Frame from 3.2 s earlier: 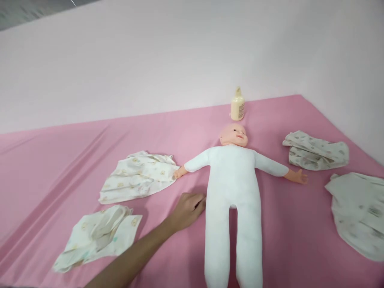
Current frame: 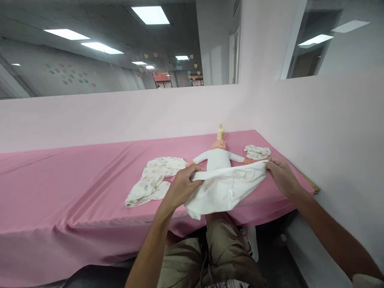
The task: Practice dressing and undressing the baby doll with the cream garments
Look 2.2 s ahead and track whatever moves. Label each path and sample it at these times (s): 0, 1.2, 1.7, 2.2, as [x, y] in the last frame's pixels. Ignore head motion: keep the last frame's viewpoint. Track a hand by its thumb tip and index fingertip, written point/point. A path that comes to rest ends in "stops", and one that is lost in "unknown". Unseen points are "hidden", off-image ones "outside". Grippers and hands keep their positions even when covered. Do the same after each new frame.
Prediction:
cream long-sleeved baby shirt: [225, 189] [211, 202] [202, 195] [199, 177]
left hand: [203, 179]/[205, 174] [167, 185]/[163, 190] [160, 178]/[159, 181] [174, 157]/[173, 158]
right hand: [265, 165]/[267, 170] [256, 165]/[255, 167] [232, 164]/[233, 166] [222, 149]/[223, 150]

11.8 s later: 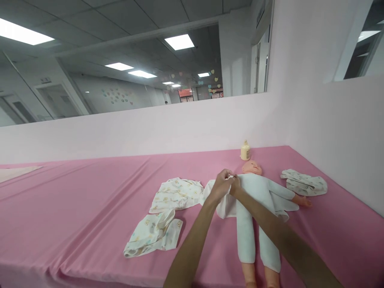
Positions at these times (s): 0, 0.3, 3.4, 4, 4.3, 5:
baby doll with white body: [256, 200] [257, 202] [247, 201] stops
cream long-sleeved baby shirt: [224, 203] [223, 203] [276, 199] [274, 202] [271, 202] [271, 201]
left hand: [232, 179]/[232, 176] [236, 187]/[238, 182] [273, 184]/[271, 176] stops
right hand: [222, 183]/[224, 181] [232, 179]/[232, 178] [294, 194]/[292, 192] [289, 198]/[288, 197] [280, 201]/[286, 203] [281, 184]/[279, 183]

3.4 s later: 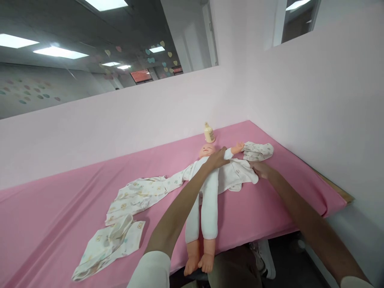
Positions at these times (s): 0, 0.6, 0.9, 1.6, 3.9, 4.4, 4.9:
baby doll with white body: [208, 184] [207, 183] [206, 184] [207, 185] [199, 185] [201, 185] [210, 185]
cream long-sleeved baby shirt: [233, 174] [231, 178] [230, 178] [230, 177] [233, 173] [231, 172] [227, 169]
left hand: [228, 162]/[227, 155] [228, 162]/[225, 155] [227, 163]/[225, 156] [228, 163]/[226, 156] [240, 163]/[236, 162] [235, 160]/[234, 155] [228, 158]/[229, 157]
right hand: [246, 166]/[245, 165] [242, 170]/[241, 170] [237, 175]/[240, 175] [236, 160]/[235, 160] [244, 152]/[247, 148] [235, 154]/[236, 149] [226, 156]/[224, 153]

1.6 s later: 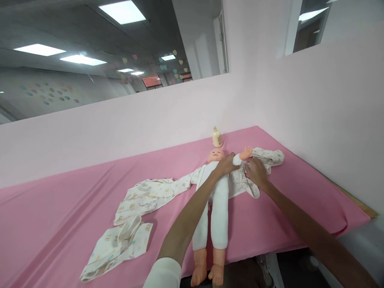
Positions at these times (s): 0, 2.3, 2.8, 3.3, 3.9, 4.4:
baby doll with white body: [216, 189] [207, 189] [210, 188] [218, 189] [218, 185] [218, 185]
cream long-sleeved baby shirt: [239, 182] [242, 178] [240, 177] [237, 173] [235, 173] [230, 170]
left hand: [238, 167]/[236, 161] [250, 168]/[245, 167] [245, 164]/[243, 160] [237, 162]/[238, 161] [199, 186]/[193, 179] [199, 182]/[199, 184]
right hand: [246, 165]/[245, 164] [254, 157]/[257, 153] [245, 158]/[246, 153] [237, 160]/[234, 157] [242, 183]/[244, 183] [232, 174]/[233, 180]

